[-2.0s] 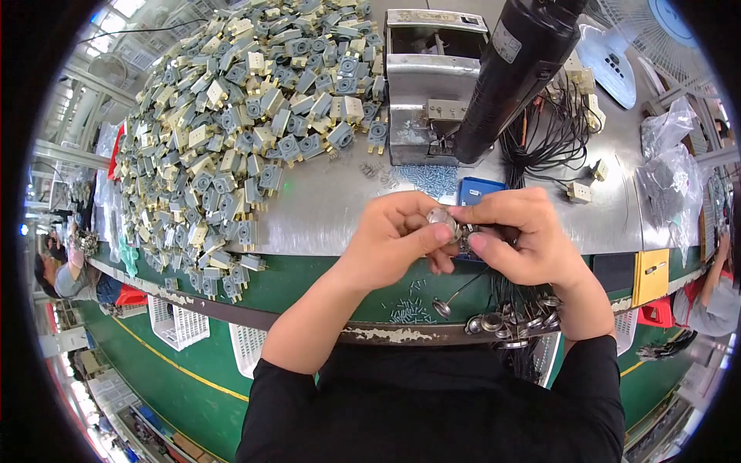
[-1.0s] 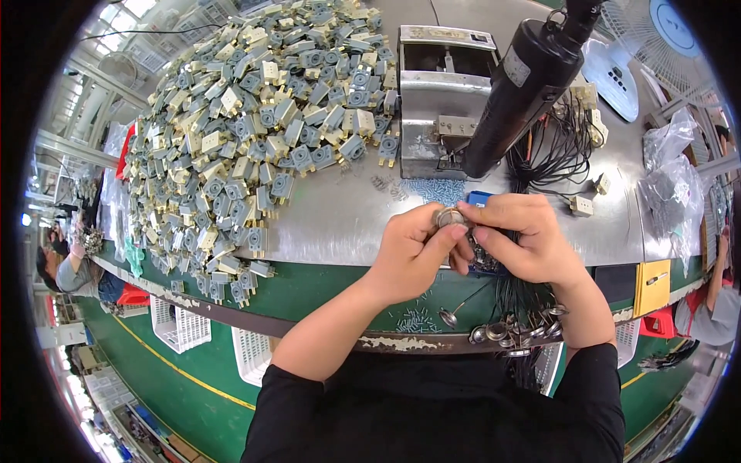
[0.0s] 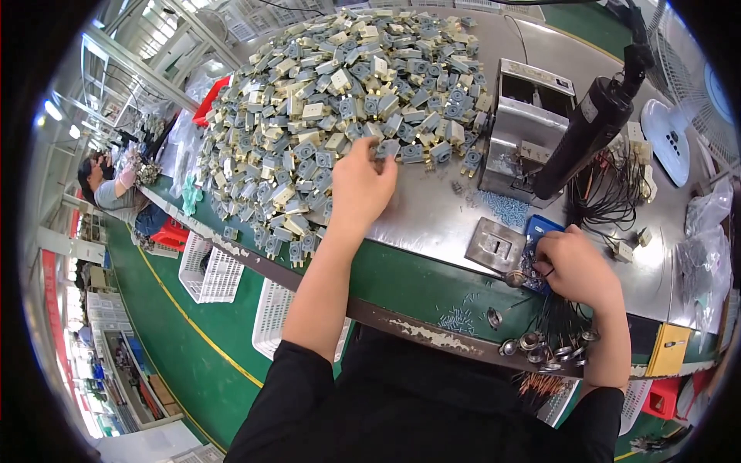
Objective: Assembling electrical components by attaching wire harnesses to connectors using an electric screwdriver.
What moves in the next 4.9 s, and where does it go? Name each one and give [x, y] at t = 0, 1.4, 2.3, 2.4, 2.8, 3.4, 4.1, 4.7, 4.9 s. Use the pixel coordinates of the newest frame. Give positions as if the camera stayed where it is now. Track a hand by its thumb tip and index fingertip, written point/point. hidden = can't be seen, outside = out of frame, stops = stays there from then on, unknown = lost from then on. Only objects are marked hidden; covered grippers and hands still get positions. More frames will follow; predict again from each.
metal disc with black wire: [515, 278] [539, 270] [532, 276] [533, 277] [533, 286] [551, 232] [538, 218] [530, 218] [526, 219]
grey connector block with brass terminals: [387, 149] [497, 246] stops
left hand: [394, 158]/[378, 142] [482, 261]/[499, 241] [475, 214]/[478, 207] [477, 214]/[481, 208] [465, 191]/[469, 187] [495, 261]/[501, 246] stops
right hand: [544, 273]/[548, 263] [557, 248]/[557, 236] [551, 275]/[535, 254] [553, 276]/[537, 253] [552, 288]/[541, 281] [559, 243]/[559, 242] [556, 232]/[552, 222] [548, 236]/[546, 225] [546, 234]/[543, 223]

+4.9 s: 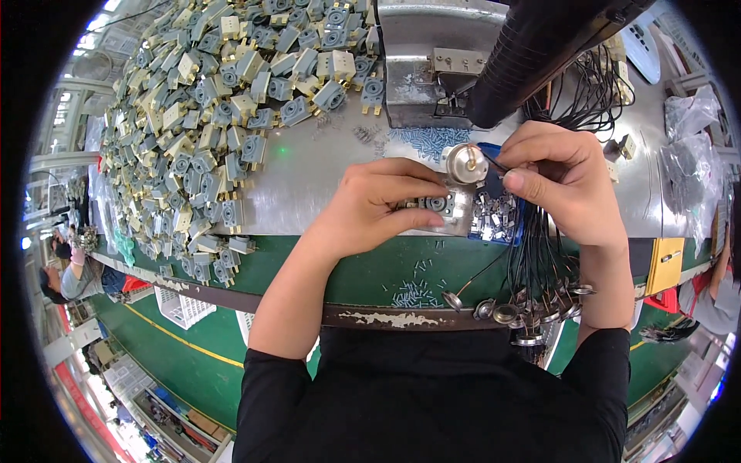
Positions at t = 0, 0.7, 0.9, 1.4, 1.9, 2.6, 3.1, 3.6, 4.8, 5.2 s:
black electric screwdriver: [542, 46] [542, 46] [542, 46] [542, 46] [542, 46] [542, 46] [542, 46] [542, 46] outside outside
metal disc with black wire: [467, 163] [436, 196] [437, 203] [440, 203] [440, 202] [441, 201] [441, 200] [440, 201] [438, 206] [439, 209]
grey connector block with brass terminals: [435, 204] [421, 199] [421, 202] [423, 202] [424, 201] [428, 200] [425, 199] [425, 203] [424, 209] [424, 210]
left hand: [434, 217]/[442, 193] [436, 212]/[435, 176] [436, 221]/[439, 188] [439, 218]/[445, 186] [441, 221]/[447, 189] [445, 219]/[447, 187] [446, 218]/[444, 189] [443, 220]/[453, 192] [442, 220]/[456, 195] [444, 223]/[455, 198]
right hand: [502, 180]/[493, 163] [480, 203]/[473, 189] [477, 210]/[471, 200] [479, 208]/[469, 198] [485, 198]/[473, 188] [478, 198]/[467, 181] [466, 193]/[461, 171] [664, 154]/[685, 82] unknown

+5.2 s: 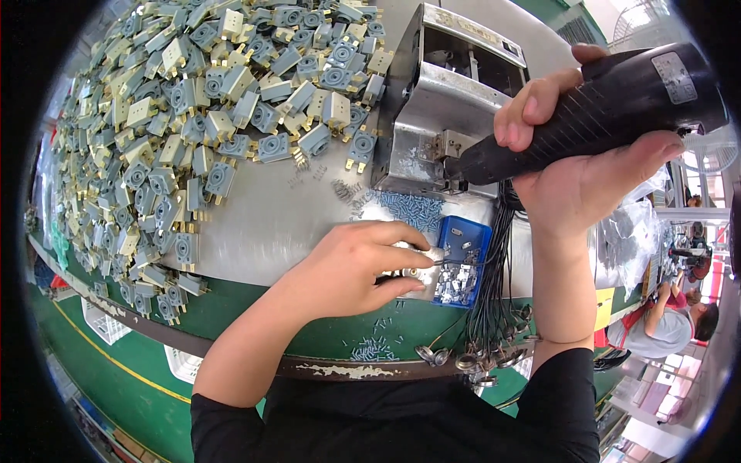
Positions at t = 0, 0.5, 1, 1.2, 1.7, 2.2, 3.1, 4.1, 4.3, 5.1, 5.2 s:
black electric screwdriver: [593, 113] [573, 254] [571, 257] [557, 264] [552, 296] [629, 165] hidden [605, 130] [603, 126] [554, 251] [538, 253]
right hand: [697, 166]/[557, 34] [675, 373]/[563, 110] [648, 369]/[568, 130] [612, 404]/[548, 164] [601, 392]/[553, 190] [700, 271]/[646, 70] unknown

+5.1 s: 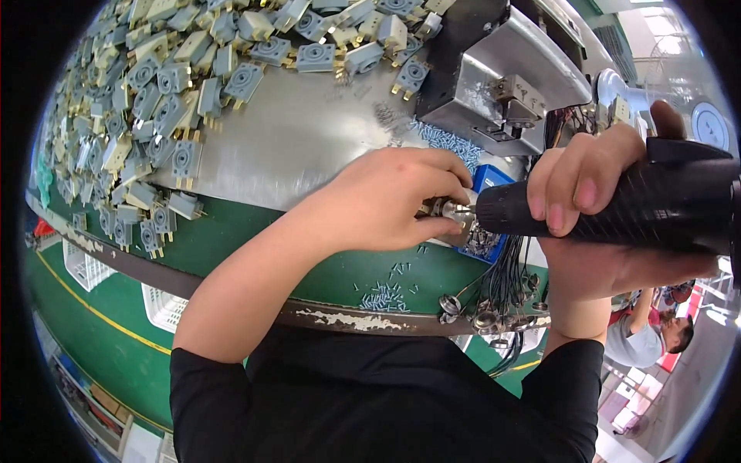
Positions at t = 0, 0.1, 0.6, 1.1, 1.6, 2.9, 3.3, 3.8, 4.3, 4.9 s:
black electric screwdriver: [619, 205] [607, 203] [588, 201] [569, 223] [608, 225] [621, 111] stops
metal disc with black wire: [452, 210] [449, 210] [445, 211] [441, 210] [447, 209] [459, 204] [468, 222] hidden hidden hidden
grey connector block with brass terminals: [438, 208] [435, 208] [433, 210] [430, 210] [434, 209] [442, 206] [457, 229] hidden hidden hidden
left hand: [453, 230]/[457, 203] [452, 229]/[455, 202] [450, 232]/[446, 204] [449, 233]/[446, 203] [449, 232]/[452, 204] [450, 217]/[456, 187] [454, 257]/[448, 175] [440, 245]/[437, 210] [444, 247]/[452, 234] [436, 236]/[443, 215]
right hand: [718, 308]/[642, 57] [707, 324]/[637, 62] [679, 345]/[623, 85] [625, 370]/[598, 155] [678, 366]/[684, 83] [466, 234]/[478, 208] [479, 246]/[499, 214] [635, 165]/[644, 165] [530, 237]/[529, 235] [637, 236]/[596, 206]

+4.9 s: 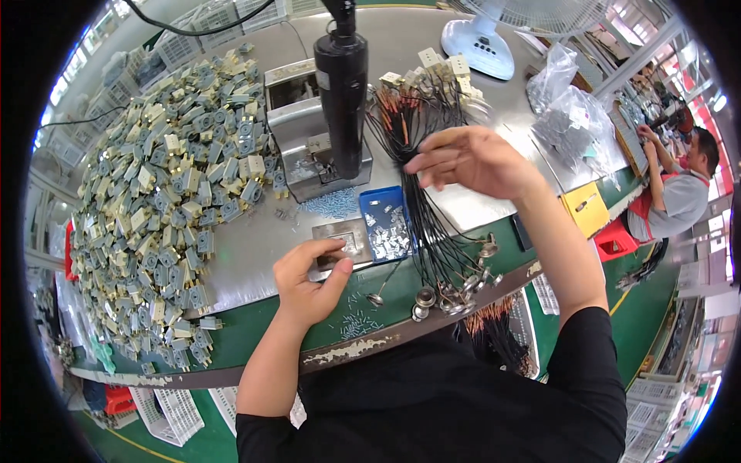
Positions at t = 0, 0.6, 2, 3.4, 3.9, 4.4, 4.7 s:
metal disc with black wire: hidden hidden [338, 259] [345, 248] [334, 233] [393, 243] [372, 259]
left hand: [344, 261]/[338, 245] [324, 239]/[326, 231] [349, 287]/[333, 256] [328, 241]/[350, 241] [338, 236]/[336, 223] [259, 197]/[244, 188] [259, 193]/[245, 188]
right hand: [473, 135]/[424, 153] [356, 242]/[352, 234] [356, 253]/[357, 243] [372, 246]/[348, 233] [361, 238]/[329, 219] [414, 230]/[401, 217] [408, 237]/[403, 230]

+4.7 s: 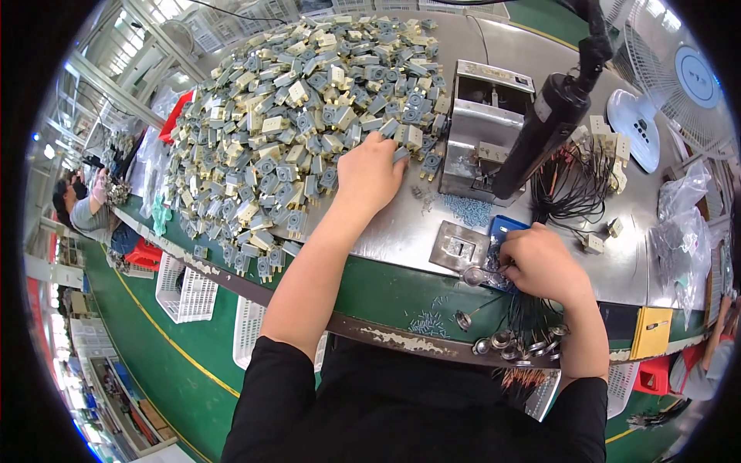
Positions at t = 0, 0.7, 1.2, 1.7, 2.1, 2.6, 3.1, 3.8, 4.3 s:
metal disc with black wire: [474, 275] [473, 262] [487, 261] [509, 256] [528, 262] [522, 276] [506, 278] [507, 266] [503, 253]
grey connector block with brass terminals: [398, 154] [372, 167] [408, 216] [463, 250] stops
left hand: [402, 163]/[391, 151] [354, 165]/[374, 156] [417, 232]/[418, 175] [463, 261]/[471, 241] [462, 260]/[467, 242] [431, 203]/[428, 196] [424, 187]/[428, 185] [441, 215]/[432, 207] [482, 243]/[479, 237]
right hand: [514, 274]/[513, 265] [509, 253]/[510, 244] [517, 247]/[513, 243] [521, 245]/[514, 234] [519, 248]/[512, 234] [528, 263]/[510, 253] [523, 282]/[509, 272] [520, 272]/[509, 265] [493, 256]/[493, 238]

